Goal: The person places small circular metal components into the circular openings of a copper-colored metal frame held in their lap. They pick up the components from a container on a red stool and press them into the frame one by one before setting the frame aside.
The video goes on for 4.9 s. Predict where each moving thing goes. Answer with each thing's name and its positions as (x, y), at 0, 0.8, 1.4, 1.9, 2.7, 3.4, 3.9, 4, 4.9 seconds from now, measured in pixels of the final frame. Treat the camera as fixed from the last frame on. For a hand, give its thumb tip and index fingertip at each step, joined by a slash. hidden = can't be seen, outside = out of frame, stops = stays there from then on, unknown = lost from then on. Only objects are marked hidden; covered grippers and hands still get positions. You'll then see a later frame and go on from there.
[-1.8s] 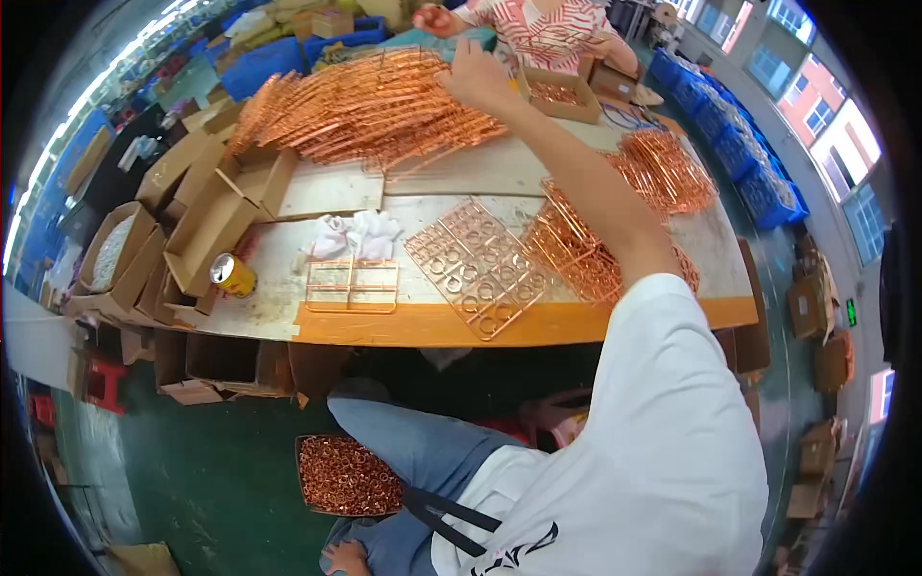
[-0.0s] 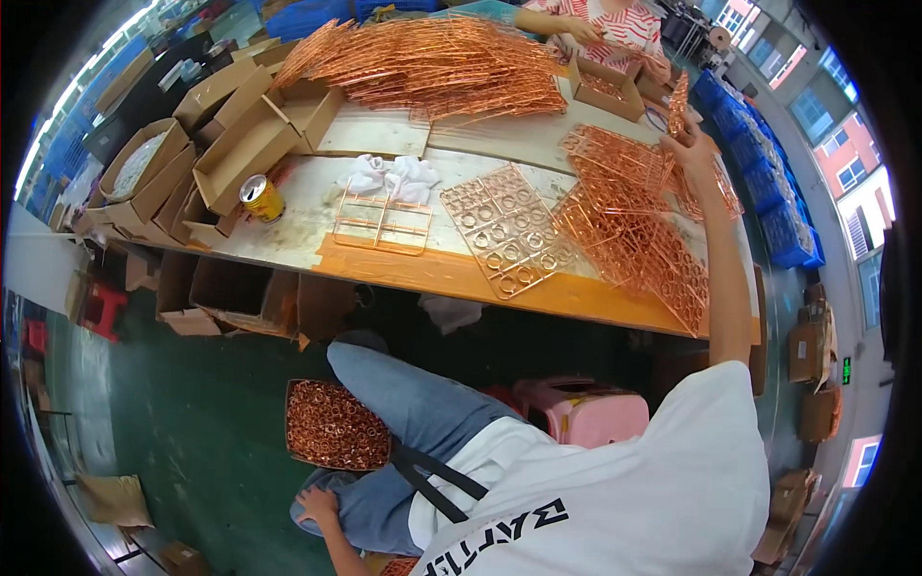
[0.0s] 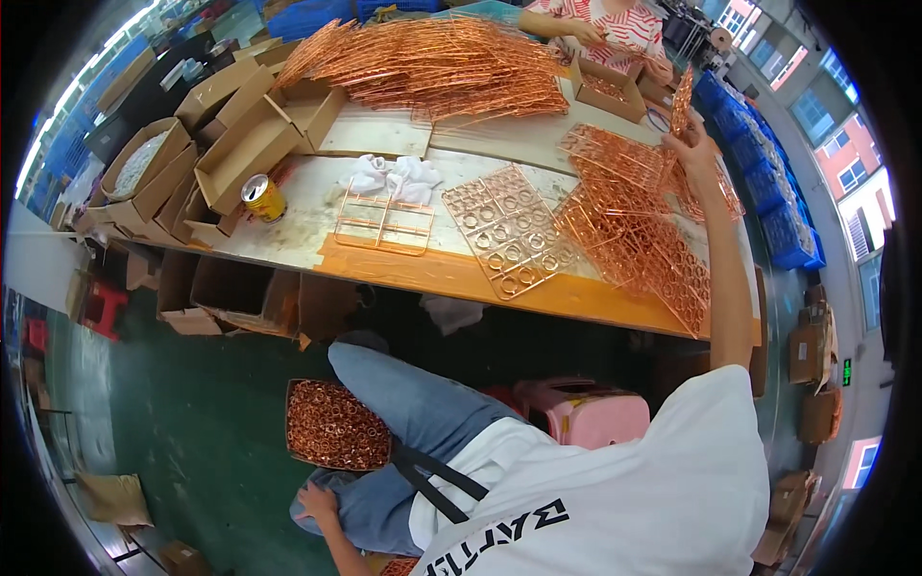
copper-colored ring frame: hidden (265, 440) (234, 389) (315, 373) (285, 420) (301, 412) (307, 410) stops
copper-colored ring frame: (681, 105) (582, 144) (596, 141) (520, 149) (480, 226) stops
left hand: (325, 487)/(309, 481) (300, 459)/(276, 449) (251, 439)/(220, 416) (328, 424)/(301, 403) (302, 437)/(290, 444) (314, 424)/(302, 428) (317, 420)/(307, 431) (318, 426)/(309, 431) (300, 435)/(303, 429)
right hand: (660, 134)/(675, 111) (502, 216)/(498, 176) (604, 161)/(610, 137) (574, 184)/(560, 160) (308, 407)/(305, 404) (317, 403)/(315, 406) (323, 395)/(316, 398) (321, 398)/(315, 400) (302, 398)/(304, 397)

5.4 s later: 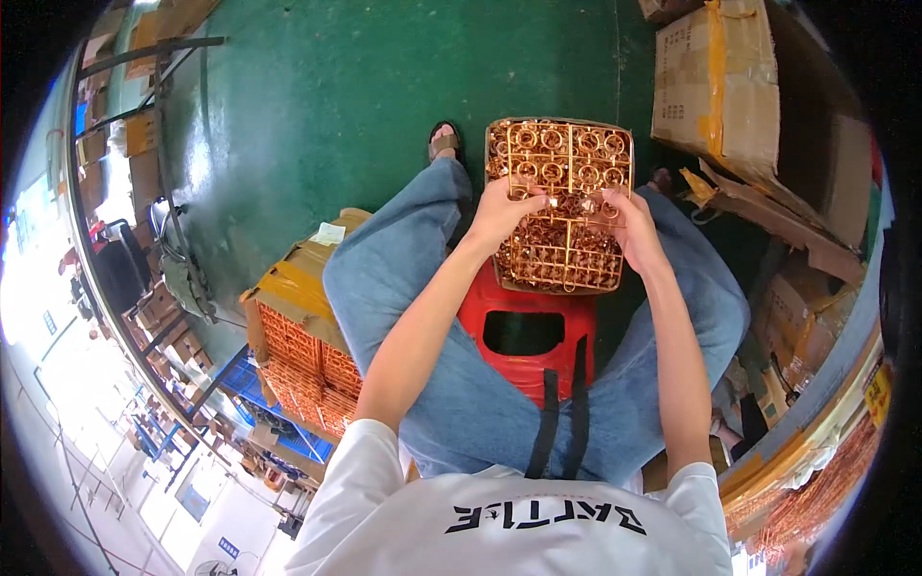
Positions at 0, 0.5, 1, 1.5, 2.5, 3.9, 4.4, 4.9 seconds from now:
copper-colored ring frame: (568, 206) (560, 206) (559, 211) (563, 268) (582, 277) (568, 289) (559, 282) (572, 303)
left hand: (546, 202)/(541, 196) (546, 190)/(540, 178) (530, 208)/(528, 199) (541, 261)/(539, 260) (567, 258)/(566, 248) (568, 272)/(546, 244) (538, 256)/(547, 245) (552, 264)/(561, 266)
right hand: (606, 193)/(599, 194) (590, 187)/(586, 188) (580, 209)/(575, 202) (586, 257)/(584, 263) (600, 269)/(599, 267) (605, 266)/(597, 262) (595, 274)/(589, 257) (615, 255)/(607, 246)

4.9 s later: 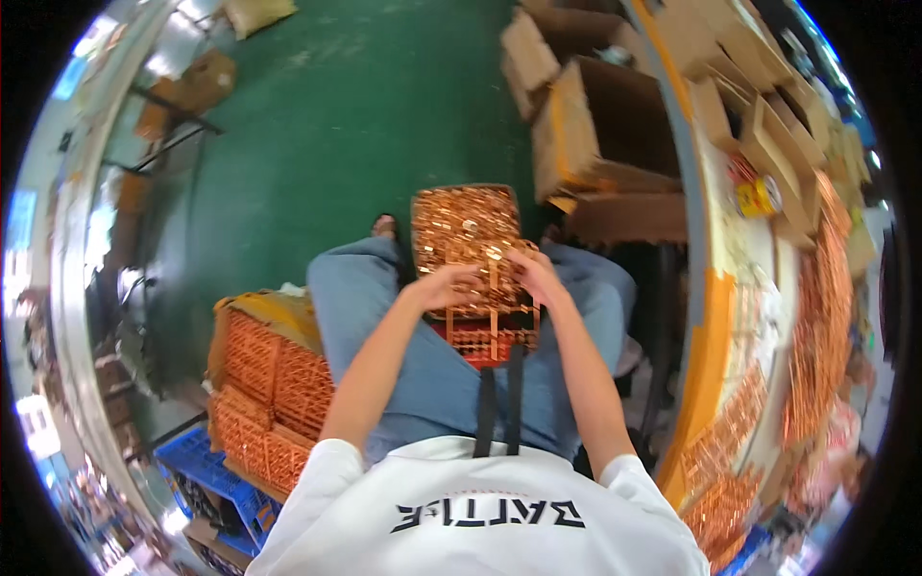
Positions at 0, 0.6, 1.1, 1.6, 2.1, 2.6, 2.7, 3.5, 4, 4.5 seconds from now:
copper-colored ring frame: (493, 300) (487, 300) (483, 288) (484, 298) (472, 279) (468, 251) (468, 249) (659, 314) (863, 340) (845, 385)
left hand: (471, 266)/(479, 275) (469, 261)/(474, 253) (466, 257)/(460, 252) (452, 268)/(452, 260) (449, 235)/(452, 229) (448, 220)/(444, 212) (449, 217)/(444, 210) (436, 214)/(453, 213) (419, 230)/(426, 232) (410, 242)/(414, 242)
right hand: (514, 251)/(509, 252) (504, 256)/(503, 255) (498, 249)/(498, 252) (485, 252)/(480, 253) (494, 234)/(487, 229) (487, 213)/(490, 199) (487, 211)/(489, 199) (701, 364)/(696, 340) (851, 385)/(844, 384) (722, 456)/(745, 450)

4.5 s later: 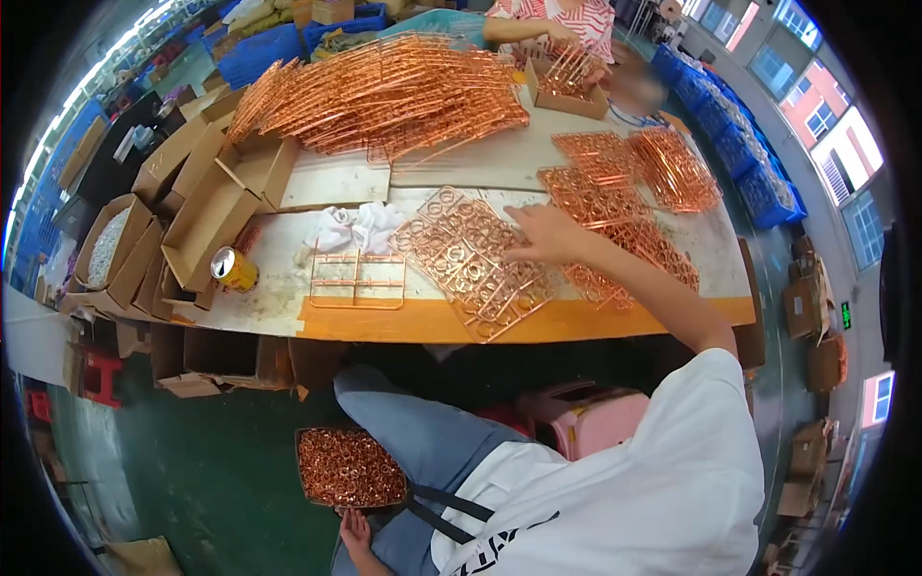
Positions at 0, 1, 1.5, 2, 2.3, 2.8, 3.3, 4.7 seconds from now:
copper-colored ring frame: (468, 256) (317, 474) (329, 505) (340, 486) (341, 484) (343, 486) (341, 483) (350, 487)
left hand: (343, 515)/(345, 510) (354, 494)/(330, 477) (345, 527)/(333, 527) (352, 506)/(340, 510) (356, 505)/(341, 504) stops
right hand: (511, 246)/(510, 205) (376, 491)/(355, 478) (344, 504)/(340, 501) (343, 490)/(343, 485) (352, 481)/(348, 480) stops

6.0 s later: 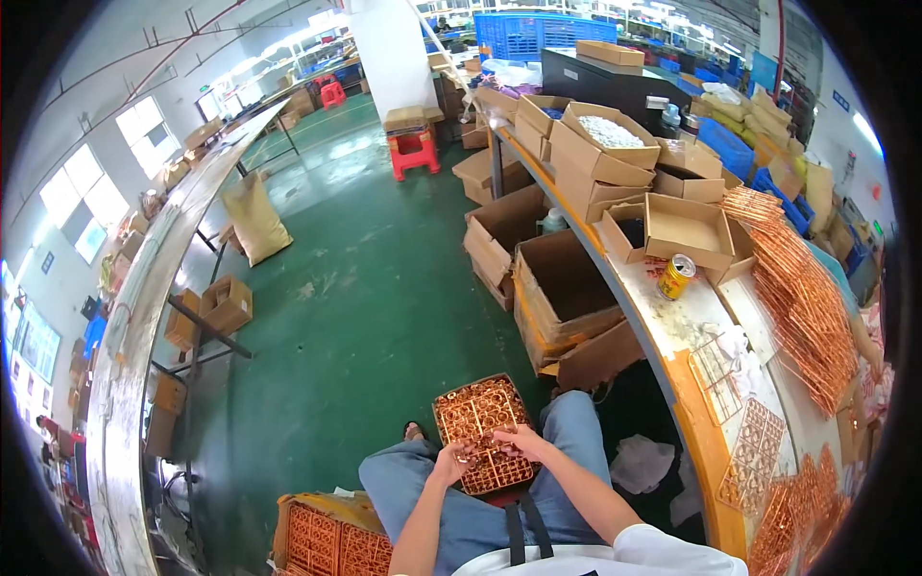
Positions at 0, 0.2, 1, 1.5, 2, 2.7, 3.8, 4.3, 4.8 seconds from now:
copper-colored ring frame: (484, 441) (487, 445) (482, 452) (483, 455) (484, 451) (480, 449) (458, 451) (468, 443) (475, 442)
left hand: (462, 444)/(467, 442) (465, 444)/(469, 449) (447, 431)/(459, 450) (455, 435)/(457, 440) (451, 433)/(455, 440) (439, 431)/(444, 438) (424, 437)/(432, 441) (436, 435)/(439, 439) (443, 432)/(447, 437)
right hand: (495, 435)/(492, 435) (499, 442)/(496, 443) (500, 431)/(504, 440) (496, 436)/(507, 446) (502, 430)/(504, 437) (508, 421)/(510, 430) (497, 397)/(500, 397) (499, 402)/(491, 390) (507, 399)/(493, 384)

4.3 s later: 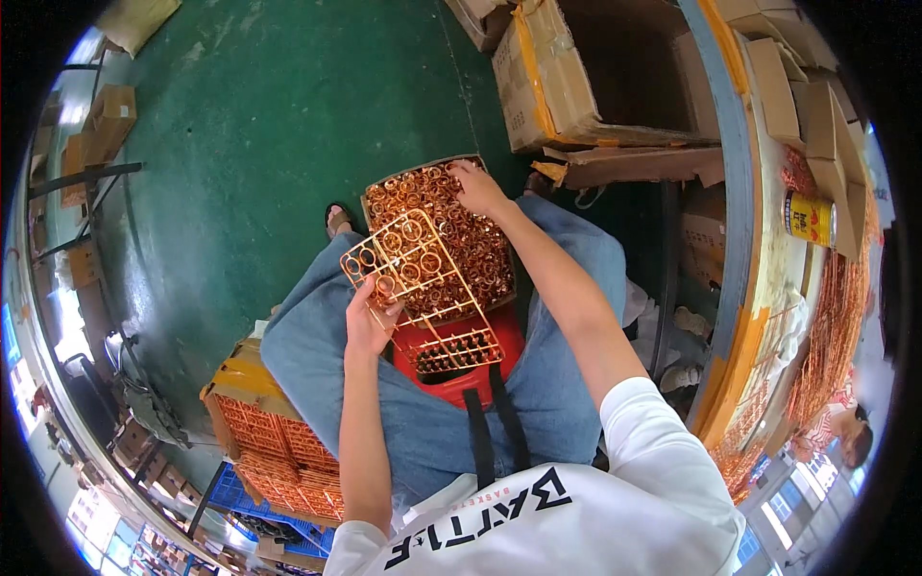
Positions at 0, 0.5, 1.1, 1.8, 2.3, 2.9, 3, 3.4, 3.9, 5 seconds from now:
copper-colored ring frame: (421, 291) (430, 288) (459, 257) (460, 236) (451, 266) (456, 263) (447, 261) (443, 259) (446, 255) (455, 277)
left hand: (369, 278)/(376, 286) (380, 270)/(388, 279) (392, 222)/(400, 224) (387, 214)/(367, 196) (415, 245)/(411, 234) (434, 215)/(410, 197) (444, 224)/(411, 200) (408, 238)/(400, 224) (412, 230)/(405, 218) (422, 221)/(408, 219)
right hand: (462, 192)/(452, 171) (478, 197)/(459, 169) (488, 215)/(484, 216) (480, 201)/(475, 204) (457, 222)/(455, 217) (477, 209)/(474, 213) (475, 215)/(471, 215) (461, 219)/(452, 211) (462, 213)/(457, 199) (457, 205)/(463, 209)

